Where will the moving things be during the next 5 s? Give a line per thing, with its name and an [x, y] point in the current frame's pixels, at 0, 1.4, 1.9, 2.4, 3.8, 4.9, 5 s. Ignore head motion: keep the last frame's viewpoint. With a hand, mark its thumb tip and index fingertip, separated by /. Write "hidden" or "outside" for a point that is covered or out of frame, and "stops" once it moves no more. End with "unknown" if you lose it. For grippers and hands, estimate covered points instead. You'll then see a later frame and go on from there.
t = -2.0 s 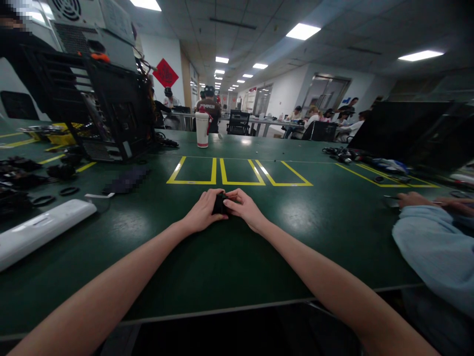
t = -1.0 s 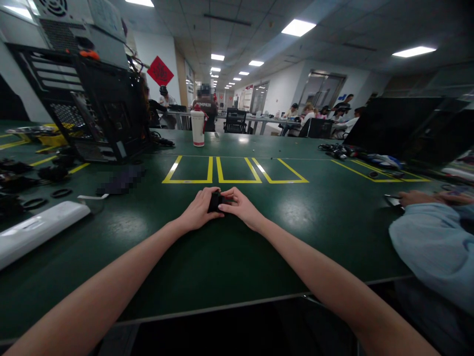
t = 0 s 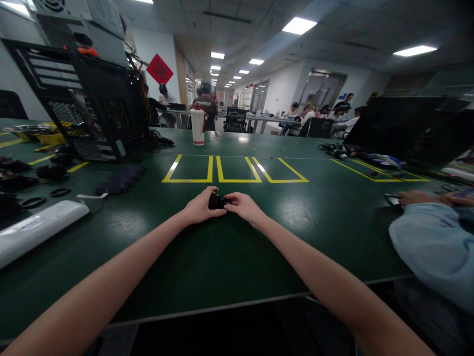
small black cylindrical part: [217, 202] hidden hidden [223, 191] stops
right hand: [225, 207]/[224, 197] [298, 253]/[288, 243] [241, 229]/[234, 225] [228, 190]/[225, 185] stops

